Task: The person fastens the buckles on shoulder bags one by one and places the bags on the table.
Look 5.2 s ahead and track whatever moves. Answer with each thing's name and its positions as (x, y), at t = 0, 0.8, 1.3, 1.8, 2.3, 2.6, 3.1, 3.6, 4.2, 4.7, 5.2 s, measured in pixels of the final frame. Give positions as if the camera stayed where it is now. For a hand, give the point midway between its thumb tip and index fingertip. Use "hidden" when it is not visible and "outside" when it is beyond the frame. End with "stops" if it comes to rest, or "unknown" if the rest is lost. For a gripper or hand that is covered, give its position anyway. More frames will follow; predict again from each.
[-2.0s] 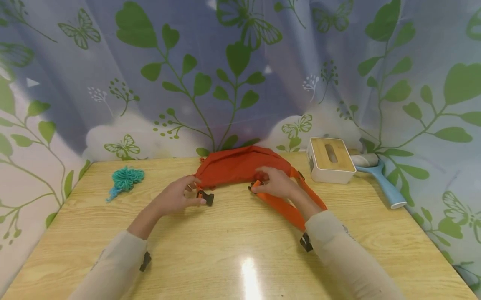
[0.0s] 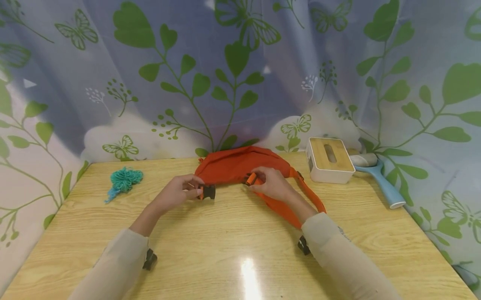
left hand: (206, 187) (206, 181) (207, 181) (207, 179) (207, 178) stops
right hand: (250, 178) (245, 177) (242, 176) (239, 176) (236, 177) (234, 177) (229, 179) (227, 181) stops

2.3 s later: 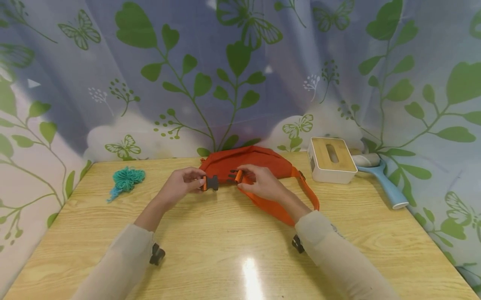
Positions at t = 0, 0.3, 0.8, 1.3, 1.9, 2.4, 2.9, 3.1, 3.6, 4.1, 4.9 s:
right hand: (237, 176) (235, 177) (230, 179) (228, 180) stops

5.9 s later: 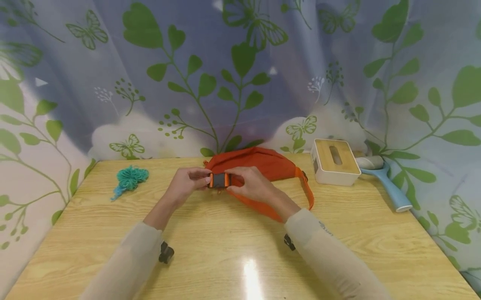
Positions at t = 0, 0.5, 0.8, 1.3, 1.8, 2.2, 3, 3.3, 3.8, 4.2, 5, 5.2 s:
left hand: (213, 175) (213, 174) (212, 176) (214, 179) (214, 182) (214, 185) (215, 191) (215, 191) (214, 193) (214, 193) (212, 187) (212, 187)
right hand: (226, 180) (227, 178) (228, 180) (229, 182) (229, 184) (228, 186) (228, 191) (227, 192) (227, 194) (228, 193) (235, 188) (239, 185)

